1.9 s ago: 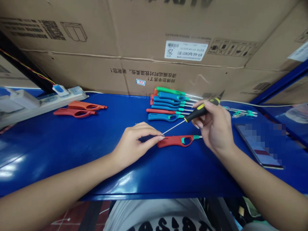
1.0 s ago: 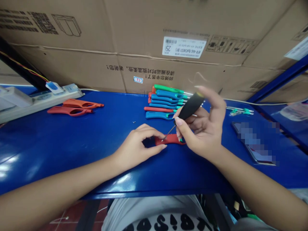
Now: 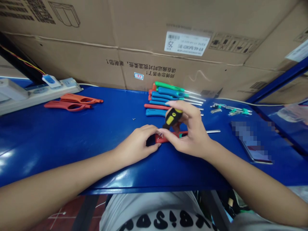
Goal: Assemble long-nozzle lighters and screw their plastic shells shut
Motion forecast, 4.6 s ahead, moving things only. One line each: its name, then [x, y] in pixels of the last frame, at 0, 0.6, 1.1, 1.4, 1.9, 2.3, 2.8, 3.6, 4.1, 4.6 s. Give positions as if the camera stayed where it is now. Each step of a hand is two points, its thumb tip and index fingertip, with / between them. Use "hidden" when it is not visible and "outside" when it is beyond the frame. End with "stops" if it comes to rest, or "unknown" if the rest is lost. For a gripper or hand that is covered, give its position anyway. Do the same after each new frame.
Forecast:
black and yellow screwdriver: [171, 119] [164, 114] [162, 113] [163, 114] [161, 115] [165, 117] [165, 115] [168, 115] [173, 115] [169, 116]
right hand: [163, 131]/[167, 104] [159, 119]/[152, 100] [164, 110]/[150, 96] [163, 113]/[151, 100] [164, 115]/[150, 102] [164, 114]/[155, 105] [168, 111]/[153, 104] [171, 112]/[157, 98] [167, 115]/[158, 101] [168, 117]/[157, 102]

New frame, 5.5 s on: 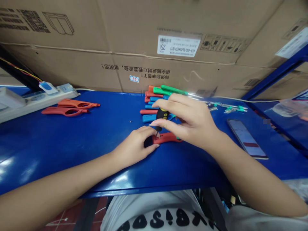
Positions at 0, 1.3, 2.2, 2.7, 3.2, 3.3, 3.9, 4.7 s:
black and yellow screwdriver: [161, 117] [228, 99] [207, 112] [207, 113] stops
red long-nozzle lighter: [169, 137] [168, 98] [168, 93] stops
orange lighter shell half: [78, 105] [78, 105] [78, 105] [80, 105] [108, 98] [122, 103] [168, 134] [168, 135]
orange lighter shell half: [78, 103] [78, 103] [78, 103] [80, 103] [108, 96] [122, 101] [169, 136] [175, 153]
left hand: [158, 144]/[159, 140] [157, 104]/[160, 101] [163, 93]/[163, 88] [86, 108]/[85, 104] [117, 99]/[113, 100] [129, 108]/[127, 108] [160, 140]/[163, 128] [160, 140]/[164, 128]
right hand: [156, 120]/[151, 107] [223, 99]/[226, 97] [202, 117]/[201, 112] [204, 105]/[201, 105] [192, 110]/[188, 110] [186, 117]/[181, 113] [179, 145]/[182, 141] [183, 141]/[193, 144]

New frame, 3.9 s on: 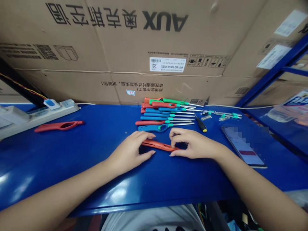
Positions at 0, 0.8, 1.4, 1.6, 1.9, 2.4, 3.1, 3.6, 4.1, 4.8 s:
orange lighter shell half: [160, 145] [161, 145] [156, 139] stops
orange lighter shell half: [160, 147] [168, 165] [170, 164] [162, 161] [159, 157] [155, 152] [151, 152] stops
metal nozzle tube with green tip and wires: [222, 114] [222, 114] hidden hidden hidden [218, 98] [161, 141] [161, 141] [158, 147] [172, 144]
left hand: [154, 151]/[157, 138] [154, 151]/[158, 139] [161, 173]/[164, 162] [153, 167]/[152, 165] [147, 162]/[149, 161] [143, 156]/[145, 154] [152, 145]/[153, 125] [153, 145]/[156, 134] [153, 148]/[157, 147] [152, 145]/[156, 139]
right hand: [172, 155]/[175, 152] [176, 151]/[186, 154] [209, 116]/[207, 113] [218, 112]/[220, 113] [215, 114]/[216, 112] [220, 102]/[219, 102] [164, 144]/[158, 140] [164, 145]/[161, 142] [163, 149]/[158, 148] [174, 146]/[172, 147]

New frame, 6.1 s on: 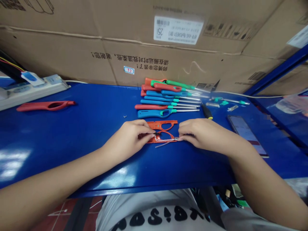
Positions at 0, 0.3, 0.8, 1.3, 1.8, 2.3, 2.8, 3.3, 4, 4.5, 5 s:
metal nozzle tube with green tip and wires: [181, 139] [181, 139] [180, 139] [179, 139] [180, 139] [188, 139] [197, 139] [206, 139] [206, 137] [205, 135] [204, 133]
left hand: [153, 135]/[157, 136] [154, 134]/[158, 136] [156, 135]/[160, 137] [155, 137]/[158, 140] [154, 138]/[156, 139] [155, 140]/[157, 142] [154, 145]/[158, 140] [157, 145]/[161, 142] stops
right hand: [181, 137]/[187, 142] [182, 137]/[189, 143] [181, 137]/[187, 143] [182, 137]/[188, 143] [180, 137]/[187, 143] [168, 140]/[166, 136] [165, 138]/[166, 140] [168, 138]/[168, 139] stops

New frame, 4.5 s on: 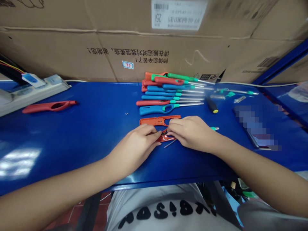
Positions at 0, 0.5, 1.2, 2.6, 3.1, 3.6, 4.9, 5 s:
metal nozzle tube with green tip and wires: [211, 129] [210, 127] hidden hidden hidden hidden [198, 131] [198, 131]
left hand: [160, 141]/[162, 139] [161, 141]/[163, 140] [157, 141]/[164, 136] [154, 141]/[163, 139] stops
right hand: [169, 132]/[172, 134] [170, 131]/[171, 133] [173, 132]/[174, 133] [176, 135]/[176, 137] [176, 139]/[172, 139] [177, 141]/[172, 140] unknown

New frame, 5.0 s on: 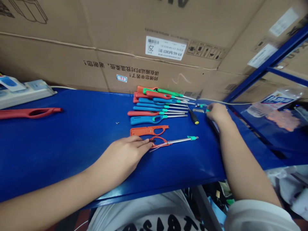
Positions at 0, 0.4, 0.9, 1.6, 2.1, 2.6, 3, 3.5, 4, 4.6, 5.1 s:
orange lighter shell half: [151, 143] [150, 144] [150, 144] [146, 146] [145, 146] [148, 146] [148, 147] [149, 146] [149, 144] [146, 147] [146, 147]
small green trigger piece: [207, 110] [185, 123] [176, 125] [155, 142] [153, 142] [152, 143] [151, 144] [151, 143] [154, 143] stops
small clear gas tank: [199, 110] [199, 110] [199, 110] [199, 110] [199, 110] [199, 110] [199, 110] [199, 110] [199, 110] [168, 115] [147, 136]
left hand: [144, 151]/[153, 147] [145, 149]/[152, 145] [147, 149]/[154, 143] [146, 148]/[151, 145] [146, 148]/[149, 145] [146, 150]/[150, 151] [146, 149]/[149, 151] [144, 152]/[145, 150] [144, 150]/[146, 151] [152, 146]/[154, 125] [148, 129]/[143, 145]
right hand: [208, 112]/[206, 109] [182, 124]/[182, 122] [178, 128]/[181, 129] [162, 143]/[162, 146] [160, 145]/[162, 147] [161, 144]/[163, 146] [162, 146]/[163, 148] [163, 148]/[160, 151] [202, 109]/[199, 106] [172, 117]/[172, 115] [158, 150]/[157, 139]

